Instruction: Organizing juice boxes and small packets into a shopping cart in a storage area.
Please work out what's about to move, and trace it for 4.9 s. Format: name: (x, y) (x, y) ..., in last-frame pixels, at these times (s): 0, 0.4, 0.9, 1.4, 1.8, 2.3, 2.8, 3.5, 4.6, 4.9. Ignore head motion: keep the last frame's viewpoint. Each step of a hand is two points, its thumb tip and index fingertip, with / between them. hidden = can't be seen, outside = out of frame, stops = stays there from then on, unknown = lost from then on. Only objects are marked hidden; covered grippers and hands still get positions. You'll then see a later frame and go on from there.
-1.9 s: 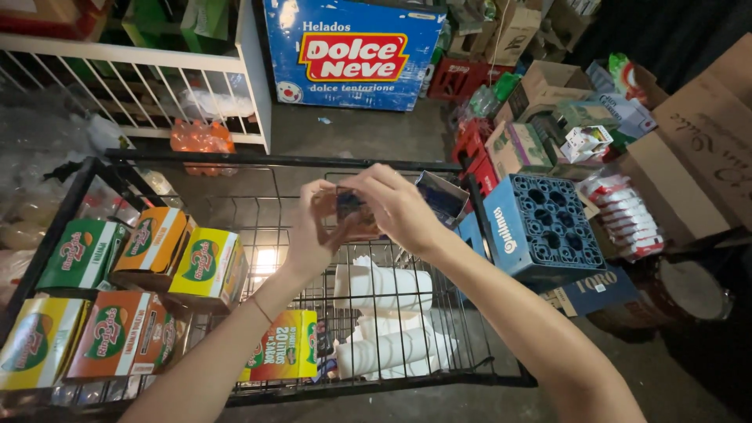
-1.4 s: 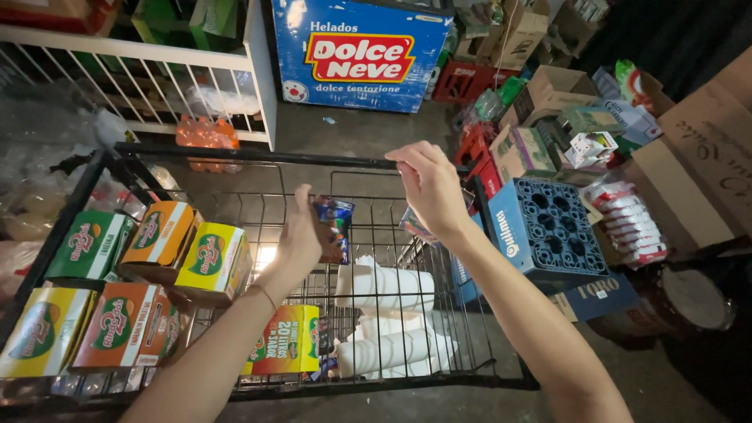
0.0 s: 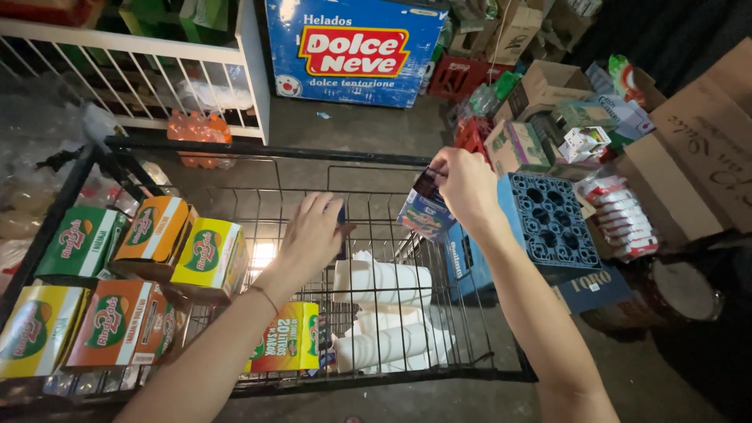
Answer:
blue juice powder packet: (341, 230) (326, 223) stops
blue juice powder packet: (434, 180) (422, 146) (346, 207) (347, 234) (358, 232) (362, 227) (351, 234) (366, 228) stops
left hand: (340, 234)/(342, 205) (353, 209)/(349, 189) (357, 196)/(364, 209) (333, 232)/(340, 214) (330, 230)/(333, 210) (326, 243)/(338, 216) (324, 244)/(336, 203) (323, 222)/(340, 197) (362, 210)/(352, 169) (339, 189)/(329, 159)
right hand: (438, 178)/(433, 169) (443, 131)/(425, 124) (362, 181)/(349, 171) (359, 231)/(361, 234) (360, 283)/(341, 226) (359, 264)/(356, 227) (380, 245)/(354, 216) (425, 187)/(421, 174) (353, 200)/(335, 188) (361, 190)/(341, 169)

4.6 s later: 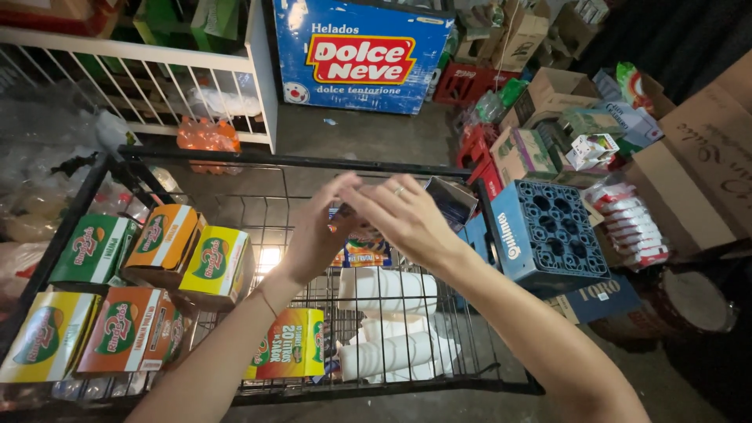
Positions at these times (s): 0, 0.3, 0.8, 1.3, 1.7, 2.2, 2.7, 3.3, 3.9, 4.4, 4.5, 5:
blue juice powder packet: (353, 211) (344, 208) (333, 237) (338, 237) (336, 233) (339, 249) stops
blue juice powder packet: hidden hidden hidden hidden hidden hidden hidden (432, 184) (363, 207) (358, 222) (357, 235) (366, 237)
left hand: (366, 216)/(357, 176) (344, 196)/(334, 166) (320, 255)/(316, 203) (336, 239)/(336, 216) (343, 246)/(344, 224) (340, 216)/(340, 199) (348, 214)/(348, 207) (346, 215)/(346, 204) (364, 204)/(363, 200) (343, 218)/(354, 219) (352, 237)/(354, 221) (346, 250)/(341, 221)
right hand: (358, 207)/(340, 196) (366, 198)/(345, 176) (362, 251)/(342, 241) (355, 291)/(354, 238) (334, 280)/(358, 237) (371, 206)/(365, 186) (444, 201)/(438, 189) (449, 175)/(444, 168) (369, 195)/(355, 195) (366, 214)/(364, 200) (359, 240)/(360, 233) (375, 281)/(372, 261)

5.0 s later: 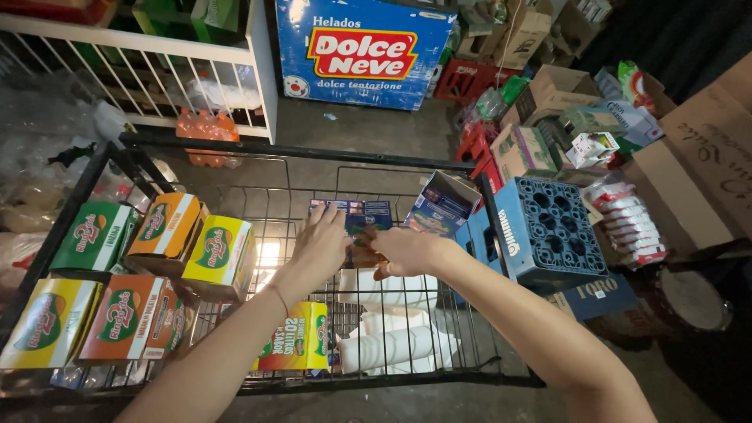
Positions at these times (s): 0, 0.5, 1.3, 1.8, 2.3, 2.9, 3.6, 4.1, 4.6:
blue juice powder packet: hidden hidden hidden (406, 154) (356, 194) (339, 229) (337, 233) (340, 242) (340, 242)
left hand: (347, 245)/(342, 216) (344, 252)/(343, 203) (342, 219)/(352, 204) (361, 196)/(351, 169) (349, 200)/(341, 211) (329, 230)/(323, 220) (314, 232)/(312, 212) (340, 208)/(325, 212) (342, 213)/(329, 211)
right hand: (376, 277)/(373, 256) (375, 226)/(374, 218) (446, 192)/(446, 174) (423, 166)/(398, 156) (388, 170)/(370, 151) (413, 158)/(401, 146) (423, 188)/(428, 187) (443, 194)/(443, 188) (450, 199)/(444, 188)

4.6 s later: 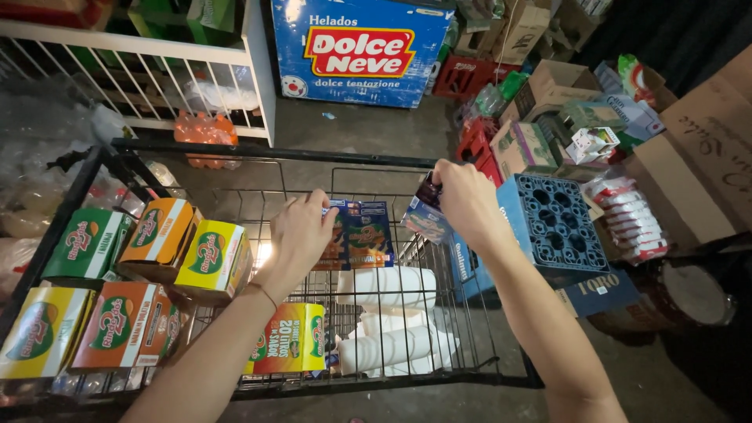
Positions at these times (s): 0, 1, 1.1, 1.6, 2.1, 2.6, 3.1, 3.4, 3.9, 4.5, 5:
blue juice powder packet: hidden (355, 215) (354, 217) (359, 234) (361, 232) (363, 234) stops
blue juice powder packet: hidden hidden hidden hidden hidden hidden hidden hidden hidden (422, 146) (353, 227)
left hand: (337, 213)/(325, 211) (357, 205)/(349, 206) (352, 203)/(346, 217) (353, 229)/(350, 234) (348, 230)/(344, 219) (345, 237)/(343, 225) (331, 223)/(342, 208) (352, 210)/(354, 210) (344, 200)/(345, 197) (354, 196)/(357, 178) (349, 215)/(354, 193)
right hand: (446, 197)/(440, 187) (373, 193)/(362, 192) (369, 191)/(358, 188) (366, 261)/(365, 245) (369, 279)/(374, 252) (374, 264)/(370, 244) (412, 171)/(417, 167) (425, 194)/(428, 188) (434, 192)/(431, 188) (442, 142)/(428, 151) (380, 179)/(365, 179)

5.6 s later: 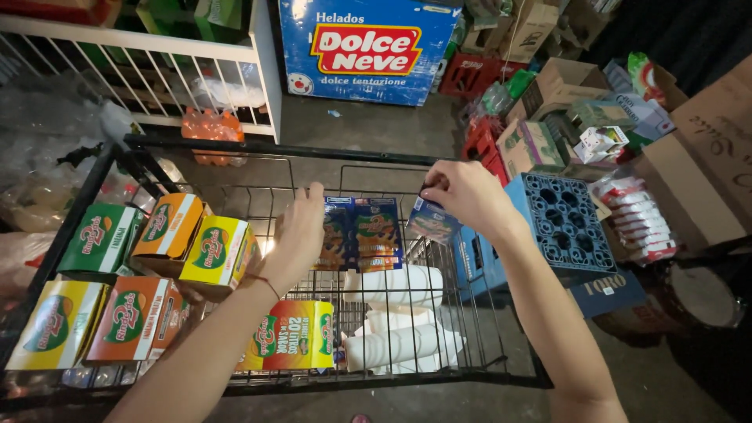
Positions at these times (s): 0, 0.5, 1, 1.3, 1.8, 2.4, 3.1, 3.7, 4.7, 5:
blue juice powder packet: hidden hidden hidden hidden (449, 179) (372, 215) (372, 230) (374, 239) (379, 244) (379, 244)
left hand: (313, 227)/(319, 201) (337, 228)/(341, 225) (344, 286)/(352, 228) (344, 284)/(356, 221) (346, 281)/(358, 222) (372, 212)/(376, 207) (362, 239)/(352, 199) (338, 274)/(346, 220) (343, 274)/(358, 215) (364, 288)/(350, 275)
right hand: (428, 192)/(429, 189) (435, 198)/(431, 199) (438, 202)/(435, 204) (442, 194)/(441, 196) (444, 154)/(450, 152) (374, 185)/(373, 182) (393, 269)/(394, 259) (390, 270)/(375, 240) (415, 185)/(411, 181) (431, 196)/(436, 209)

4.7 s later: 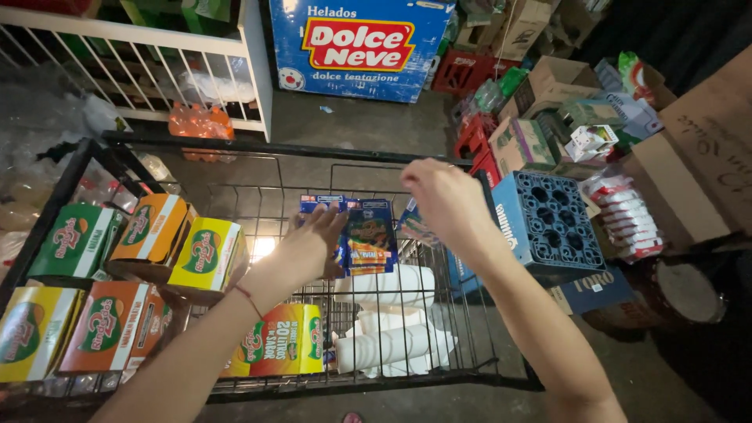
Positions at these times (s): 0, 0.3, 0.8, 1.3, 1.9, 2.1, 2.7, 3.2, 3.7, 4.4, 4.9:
blue cardboard packet box: (417, 219) (417, 219) (423, 215) (419, 213) (414, 221) (414, 221) (423, 206) (429, 199) (446, 181) (435, 195) (442, 198)
blue juice powder packet: hidden hidden hidden (431, 177) (403, 164) (360, 191) (336, 204) (326, 229) (329, 235) stops
left hand: (336, 274)/(351, 213) (358, 288)/(343, 275) (345, 282)/(347, 268) (358, 297)/(373, 251) (383, 222)/(345, 161) (369, 202)/(368, 187) (333, 202)/(332, 171) (307, 233)/(304, 183) (320, 226)/(310, 182) (329, 222)/(318, 181) (331, 222)/(322, 177)
right hand: (409, 183)/(405, 180) (426, 195)/(431, 208) (435, 205)/(432, 206) (448, 167)/(436, 165) (427, 145)/(409, 135) (382, 176)/(365, 172) (406, 215)/(418, 213) (420, 218)/(423, 210) (432, 219)/(423, 208) (417, 231)/(424, 216) (564, 205)/(553, 209)

